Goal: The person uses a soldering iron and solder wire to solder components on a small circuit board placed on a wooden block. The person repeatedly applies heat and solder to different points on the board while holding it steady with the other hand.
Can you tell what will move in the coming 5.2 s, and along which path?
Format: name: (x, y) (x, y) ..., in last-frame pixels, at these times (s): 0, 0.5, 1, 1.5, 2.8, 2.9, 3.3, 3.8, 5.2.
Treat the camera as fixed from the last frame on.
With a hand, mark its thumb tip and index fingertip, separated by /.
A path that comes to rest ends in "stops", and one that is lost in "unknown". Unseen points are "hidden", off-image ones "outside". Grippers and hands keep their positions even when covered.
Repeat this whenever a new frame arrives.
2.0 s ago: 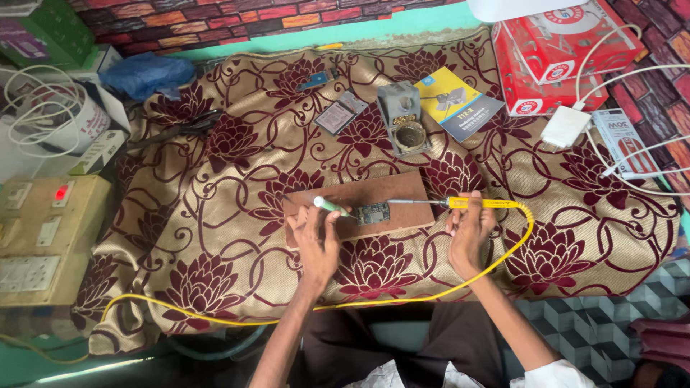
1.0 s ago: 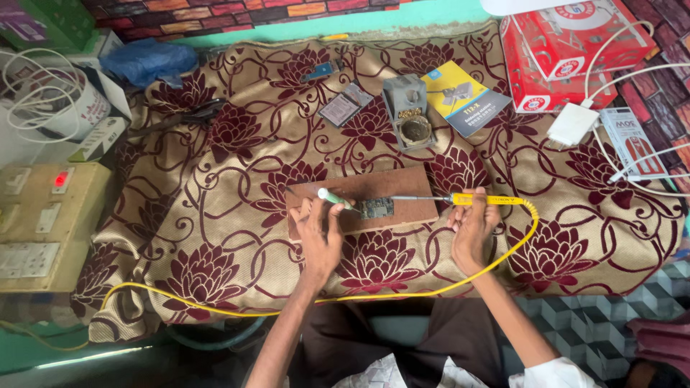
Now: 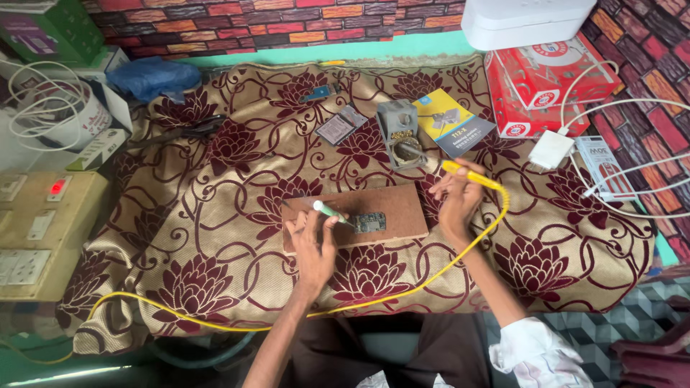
yellow soldering iron: (455, 169) (441, 168) (460, 229) (453, 229) (446, 234) (448, 232) stops
right hand: (464, 162)/(454, 157) (442, 170)/(441, 162) (483, 221)/(459, 221) (472, 223)/(452, 223) (460, 230)/(448, 228) (465, 226)/(451, 227) (464, 220)/(450, 223) (468, 224)/(452, 227) (469, 223)/(450, 224)

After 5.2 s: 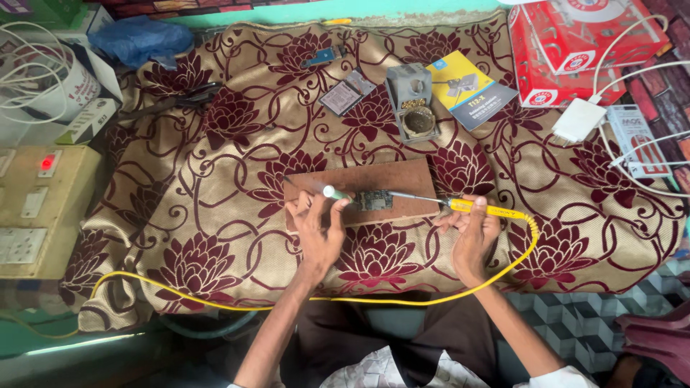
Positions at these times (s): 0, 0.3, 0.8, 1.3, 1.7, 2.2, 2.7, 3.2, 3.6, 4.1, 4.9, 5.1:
yellow soldering iron: (463, 206) (461, 206) (461, 202) (460, 203) (458, 204) (470, 198) (473, 137) (469, 141) (473, 184) (470, 185) stops
right hand: (482, 200)/(461, 200) (480, 202)/(461, 199) (481, 198)/(460, 195) (480, 199)/(459, 196) (475, 199)/(459, 198) (492, 191)/(473, 191) (482, 132)/(476, 122) (479, 133)/(471, 126) (494, 171)/(472, 175) (489, 174)/(470, 181) (482, 174)/(466, 182) (480, 171)/(465, 179)

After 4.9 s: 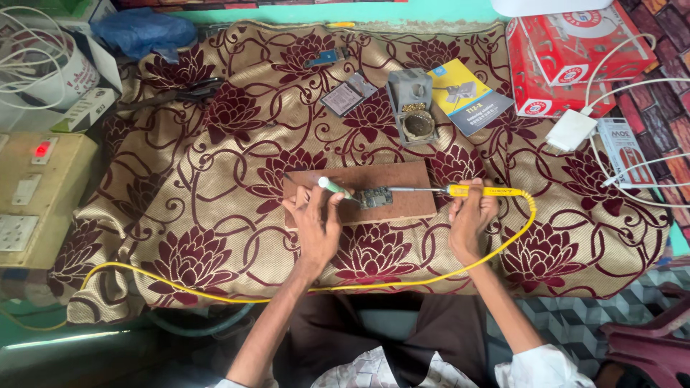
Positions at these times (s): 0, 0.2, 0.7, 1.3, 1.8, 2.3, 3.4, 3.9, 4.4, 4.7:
yellow soldering iron: (460, 191) (460, 189) (462, 179) (456, 185) (452, 193) (453, 195) (453, 196) (447, 197) stops
green screwdriver with white cap: (336, 189) (336, 187) (341, 184) (340, 192) (361, 202) (335, 186) (347, 183) (348, 191) (349, 190) (361, 200)
left hand: (335, 197)/(338, 195) (336, 196)/(340, 194) (339, 193)/(346, 189) (341, 193)/(350, 184) (357, 204)/(366, 195) (332, 191)/(338, 184) (340, 188)/(350, 180) (344, 201)/(349, 186) (343, 204)/(350, 189) (349, 209)/(356, 197)
right hand: (476, 179)/(461, 187) (475, 177)/(460, 184) (479, 165)/(465, 173) (480, 176)/(457, 176) (473, 182)/(454, 186) (473, 186)/(454, 185) (477, 177)/(453, 184) (468, 178)/(448, 182) (461, 185)/(444, 186) (462, 187)/(446, 188)

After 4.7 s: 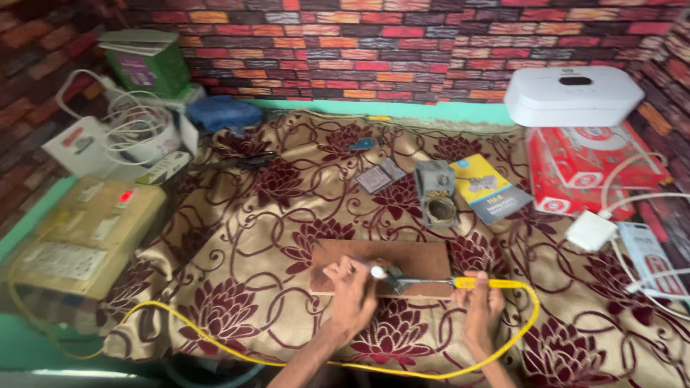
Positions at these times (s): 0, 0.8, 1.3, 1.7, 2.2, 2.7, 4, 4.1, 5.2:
yellow soldering iron: (466, 283) (468, 281) (471, 281) (481, 279) (488, 286) (483, 281) (498, 280) (493, 283) (492, 292)
green screwdriver with white cap: (382, 273) (373, 271) (370, 263) (367, 267) (366, 258) (365, 257) (371, 258) stops
small circuit board: (394, 278) (393, 274) (395, 272) (399, 268) stops
left hand: (369, 280)/(377, 268) (365, 279)/(377, 263) (366, 268)/(377, 260) (370, 268)/(375, 265) (364, 266)/(371, 257) (365, 265)/(368, 256) (368, 270)/(374, 262) stops
right hand: (483, 272)/(467, 271) (484, 271)/(468, 272) (487, 272)/(469, 272) (502, 274)/(482, 272) (507, 280)/(488, 279) (503, 276)/(484, 276) (531, 283)/(502, 277) (520, 286)/(498, 280) (511, 284)/(496, 286)

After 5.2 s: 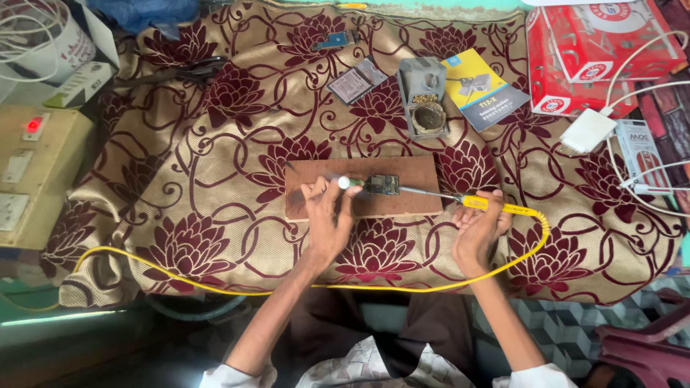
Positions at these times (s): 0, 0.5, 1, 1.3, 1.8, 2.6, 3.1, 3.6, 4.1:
yellow soldering iron: (475, 203) (474, 203) (497, 172) (464, 156) (461, 152) (472, 203) (470, 205) (469, 206) (466, 199)
right hand: (496, 193)/(480, 197) (497, 194)/(479, 199) (511, 174)/(503, 168) (467, 159)/(469, 148) (461, 157)/(460, 145) (494, 199)/(480, 201) (490, 196)/(479, 202) (487, 199)/(479, 205) (478, 189)/(476, 197)

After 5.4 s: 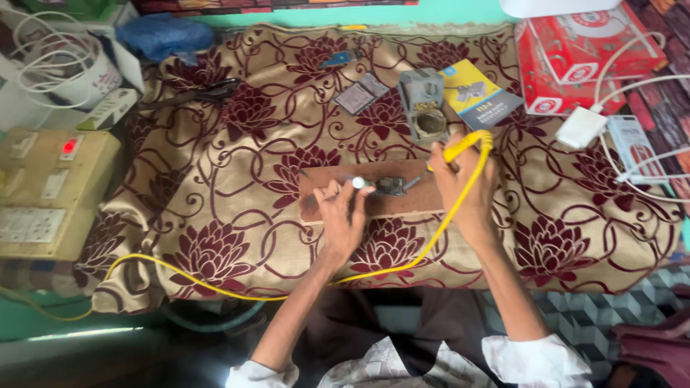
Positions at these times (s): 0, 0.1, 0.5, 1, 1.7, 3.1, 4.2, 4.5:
yellow soldering iron: (440, 160) (444, 160) (465, 190) (483, 153) (469, 153) (465, 205) stops
right hand: (435, 147)/(442, 159) (436, 151)/(442, 158) (472, 181)/(472, 198) (482, 150)/(489, 144) (468, 156)/(467, 142) (483, 199)/(465, 198) (473, 193)/(461, 201) (477, 193)/(465, 202)

